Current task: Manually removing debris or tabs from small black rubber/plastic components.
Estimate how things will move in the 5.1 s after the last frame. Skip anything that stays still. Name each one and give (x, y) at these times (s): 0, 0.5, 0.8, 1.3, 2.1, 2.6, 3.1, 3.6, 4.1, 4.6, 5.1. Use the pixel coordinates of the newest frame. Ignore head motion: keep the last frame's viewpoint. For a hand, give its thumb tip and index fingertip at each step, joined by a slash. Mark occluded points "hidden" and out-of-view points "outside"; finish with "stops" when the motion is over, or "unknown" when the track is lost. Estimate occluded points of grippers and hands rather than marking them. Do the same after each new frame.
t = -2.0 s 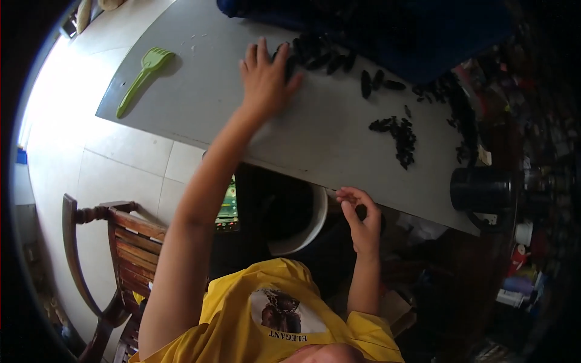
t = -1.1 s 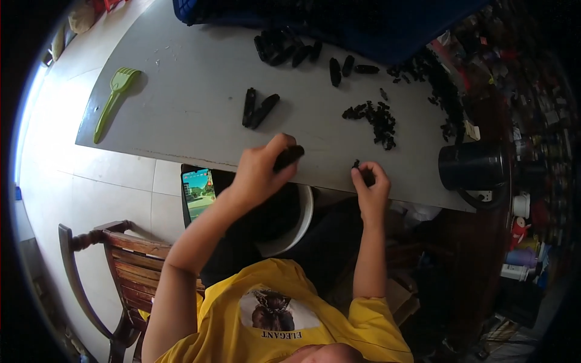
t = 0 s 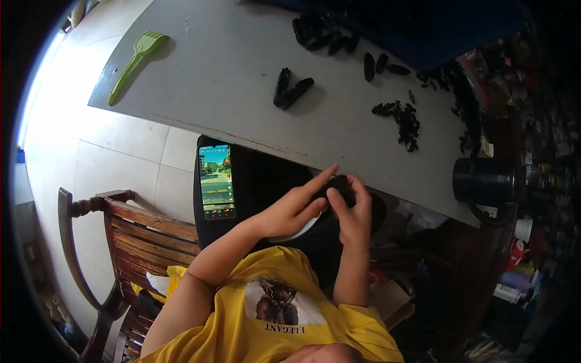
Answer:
long black plastic housing: (338, 186) (399, 185) (413, 152) (407, 168) (362, 180) hidden hidden hidden hidden hidden hidden
long black plastic housing: (297, 93) (302, 85) (323, 106) (322, 143) (337, 158) hidden hidden hidden hidden hidden hidden
long black plastic housing: (281, 87) (281, 87) (281, 87) (281, 87) (281, 87) (281, 87) (305, 101) (330, 140) (338, 146) (351, 161) (372, 170)
small black plastic insert: hidden hidden hidden (413, 149) (413, 149) (413, 149) (400, 147) (392, 149) (373, 164) hidden hidden
left hand: (324, 203)/(336, 167) (300, 107)/(300, 81) (310, 112)/(312, 101) (320, 140)/(328, 134) (331, 175)/(339, 137) (297, 143)/(305, 118) (295, 104)/(292, 98) (319, 142)/(325, 137) (329, 156)/(335, 137) (342, 181)/(350, 143) (351, 160)/(373, 129)
right hand: (330, 188)/(336, 180) (414, 168)/(409, 170) (410, 146)/(413, 146) (397, 159)/(400, 159) (343, 168)/(342, 169) (321, 197)/(325, 179) (400, 153)/(402, 145) (383, 154)/(386, 151) (347, 172)/(347, 167) (352, 172)/(358, 154) (376, 168)/(375, 162)

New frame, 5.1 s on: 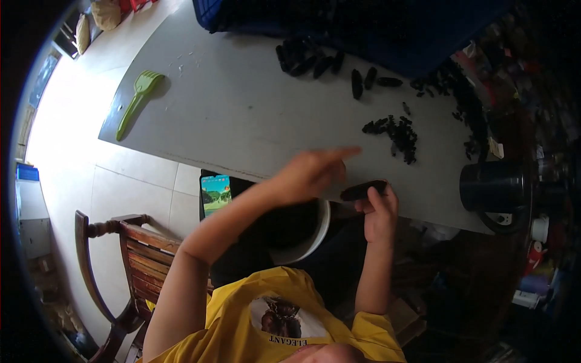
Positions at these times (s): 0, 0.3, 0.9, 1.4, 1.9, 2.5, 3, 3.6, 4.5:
long black plastic housing: (363, 191) (364, 181) (413, 104) hidden hidden hidden hidden hidden hidden
long black plastic housing: hidden hidden hidden hidden hidden (284, 189) (294, 201) (313, 208) (374, 203)
left hand: (340, 182)/(360, 149) (357, 195)/(370, 167) (317, 66)/(312, 41) (313, 93)/(317, 68) (290, 106)/(299, 87) (280, 192)/(288, 178) (291, 210)/(298, 191) (308, 235)/(309, 194) (293, 165)/(301, 147)
right hand: (369, 188)/(369, 181) (369, 181)/(363, 174) (400, 99)/(401, 92) (322, 88)/(326, 70) (364, 141)/(372, 115) (376, 175)/(374, 167) (345, 187)/(351, 184) (314, 229)/(314, 222) (374, 175)/(375, 175)

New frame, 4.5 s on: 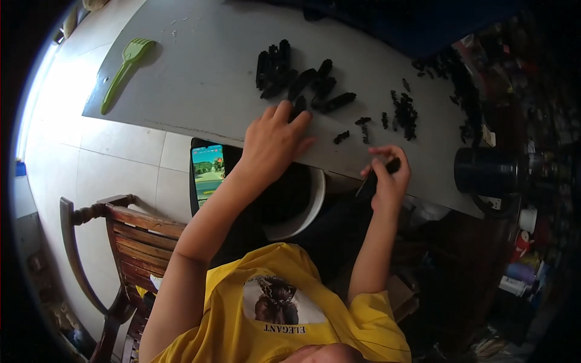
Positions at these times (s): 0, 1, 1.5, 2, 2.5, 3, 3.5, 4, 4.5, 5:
long black plastic housing: (377, 179) (382, 160) (341, 195) hidden hidden hidden hidden hidden hidden hidden
long black plastic housing: (298, 107) (297, 162) (315, 174) (321, 190) hidden hidden hidden hidden hidden hidden
long black plastic housing: (278, 84) (278, 84) (278, 84) (278, 84) (285, 106) (292, 130) (326, 162) (338, 180) (370, 132) (372, 177)
long black plastic housing: (301, 83) (301, 83) (301, 83) (301, 83) (301, 83) (301, 83) (301, 83) (301, 83) (311, 109) (322, 140)
small black plastic insert: (365, 133) (361, 147) hidden hidden hidden hidden hidden hidden hidden hidden
small black plastic insert: (341, 137) (341, 137) (341, 137) (341, 137) (341, 137) (321, 158) (322, 178) hidden hidden hidden
small black plastic insert: (363, 121) (363, 121) (363, 121) (363, 121) (363, 121) (363, 121) (363, 121) (363, 121) (357, 139) (348, 163)
left hand: (295, 135)/(305, 117) (292, 170)/(299, 150) (311, 196)/(313, 152) (300, 211)/(318, 177) (280, 91)/(291, 66) (287, 140)/(293, 122) (315, 185)/(321, 143) (321, 200)/(340, 160) (295, 112)/(306, 97) (312, 144)/(321, 136)
right hand: (377, 150)/(378, 151) (360, 148)/(363, 152) (318, 191)/(321, 188) (311, 197)/(315, 186) (351, 144)/(351, 147) (323, 158)/(324, 157) (323, 184)/(325, 172) (333, 182)/(336, 176) (355, 129)/(361, 127) (351, 167)/(352, 165)

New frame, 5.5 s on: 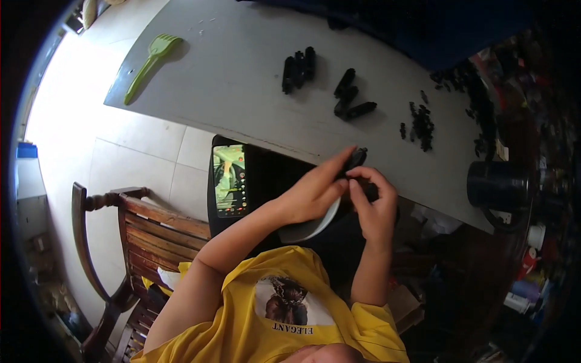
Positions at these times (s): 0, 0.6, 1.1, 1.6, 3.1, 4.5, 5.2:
long black plastic housing: (354, 162) (371, 179) (403, 139) (392, 180) hidden hidden hidden
long black plastic housing: (360, 110) (360, 110) (370, 110) (341, 144) hidden hidden hidden
long black plastic housing: (346, 101) (346, 101) (346, 101) (346, 101) (344, 118) (374, 175) (402, 146)
long black plastic housing: (344, 83) (344, 83) (344, 83) (344, 83) (344, 83) (344, 83) (352, 125)
small black plastic insert: (402, 131) (402, 131) (387, 147) (368, 168) hidden hidden hidden
small black plastic insert: hidden hidden hidden (413, 132) (394, 138) hidden hidden
left hand: (341, 181)/(349, 146) (346, 185)/(367, 156) (359, 113)/(361, 104) (335, 152)/(342, 140) (329, 129)/(341, 111) (351, 189)/(375, 162) (346, 133)/(346, 121)
right hand: (348, 182)/(351, 170) (378, 178)/(376, 176) (392, 139)/(398, 138) (368, 172)/(369, 171) (392, 143)/(398, 144) (373, 179)/(376, 169) (401, 144)/(405, 136)

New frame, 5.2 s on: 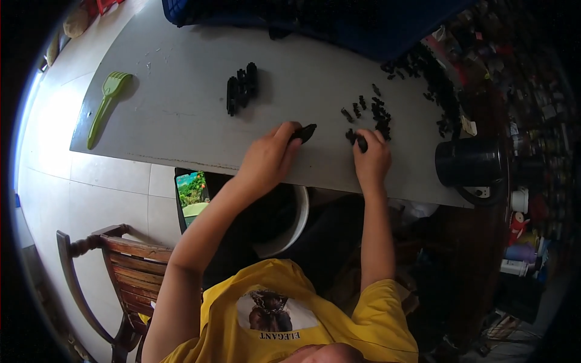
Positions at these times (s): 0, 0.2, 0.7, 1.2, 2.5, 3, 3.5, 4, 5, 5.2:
long black plastic housing: (361, 143) (378, 152) (363, 159) (362, 172) (332, 209) hidden hidden hidden hidden hidden
long black plastic housing: (302, 134) (293, 154) (291, 162) (291, 169) (300, 201) (343, 204) (360, 133) (345, 166) (331, 193) (331, 190)
long black plastic housing: (251, 80) (251, 80) (251, 80) (251, 80) (251, 80) (251, 80) hidden hidden (313, 165) (311, 178)
long black plastic housing: (231, 95) (231, 95) (231, 95) (231, 95) (231, 95) (231, 95) (249, 97) (238, 112) stops
small black plastic insert: (350, 136) (348, 148) (352, 146) (344, 161) hidden hidden hidden hidden hidden hidden
small black plastic insert: hidden hidden hidden hidden hidden hidden (351, 126) (326, 149) hidden hidden
left hand: (298, 143)/(297, 130) (293, 161)/(291, 145) (289, 170)/(297, 162) (300, 180)/(300, 161) (309, 220)/(306, 176) (297, 187)/(305, 151) (270, 120)/(282, 95) (283, 130)/(290, 116) (303, 190)/(308, 147) (300, 198)/(309, 156)
right hand: (361, 141)/(363, 133) (366, 147)/(368, 139) (354, 152)/(360, 146) (346, 167)/(349, 165) (314, 206)/(318, 205) (352, 193)/(349, 183) (350, 130)/(353, 125) (326, 153)/(328, 155) (312, 185)/(312, 178) (308, 186)/(313, 177)

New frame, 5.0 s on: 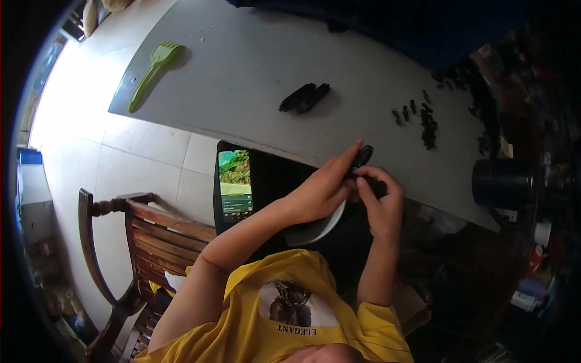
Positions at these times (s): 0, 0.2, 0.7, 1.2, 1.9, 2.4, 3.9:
long black plastic housing: (361, 159) (358, 171) hidden hidden hidden hidden hidden
long black plastic housing: (314, 98) (314, 98) (314, 98) (340, 117) (337, 144) (348, 151) (403, 132)
long black plastic housing: (297, 97) (297, 97) (297, 97) (297, 97) (297, 97) (297, 97) (324, 113)
small black plastic insert: (396, 117) (396, 117) (396, 117) (386, 131) (351, 157) hidden hidden
small black plastic insert: (405, 113) (405, 113) (405, 113) (405, 113) (405, 113) (405, 113) (386, 122)
left hand: (347, 182)/(357, 141) (343, 190)/(357, 150) (313, 143)/(320, 120) (328, 124)/(332, 110) (330, 144)/(338, 129) (338, 169)/(347, 132) (319, 114)/(325, 102)
right hand: (356, 179)/(357, 172) (353, 179)/(358, 171) (353, 177)/(351, 170) (389, 130)/(390, 123) (349, 163)/(349, 158) (348, 162)/(355, 153) (388, 126)/(393, 122)

